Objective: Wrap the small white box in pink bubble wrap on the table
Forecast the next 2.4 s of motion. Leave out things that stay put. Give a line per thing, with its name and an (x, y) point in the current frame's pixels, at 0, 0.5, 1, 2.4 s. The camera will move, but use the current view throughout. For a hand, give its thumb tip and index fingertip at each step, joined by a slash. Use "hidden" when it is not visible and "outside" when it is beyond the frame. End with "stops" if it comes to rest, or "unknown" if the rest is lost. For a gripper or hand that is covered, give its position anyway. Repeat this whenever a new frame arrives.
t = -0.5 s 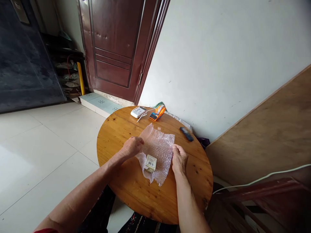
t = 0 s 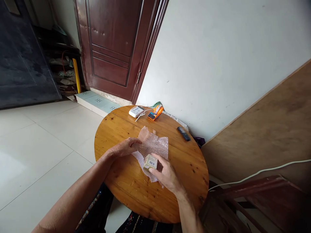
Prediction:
small white box: (151, 162) (184, 160) stops
pink bubble wrap sheet: (154, 150) (155, 156) (151, 150) (155, 155)
left hand: (135, 150)/(143, 144) (138, 150)/(144, 145) (136, 150)/(144, 140) (157, 148)/(156, 144)
right hand: (153, 168)/(151, 153) (183, 160)/(190, 153) (153, 147)/(155, 140) (160, 148)/(156, 142)

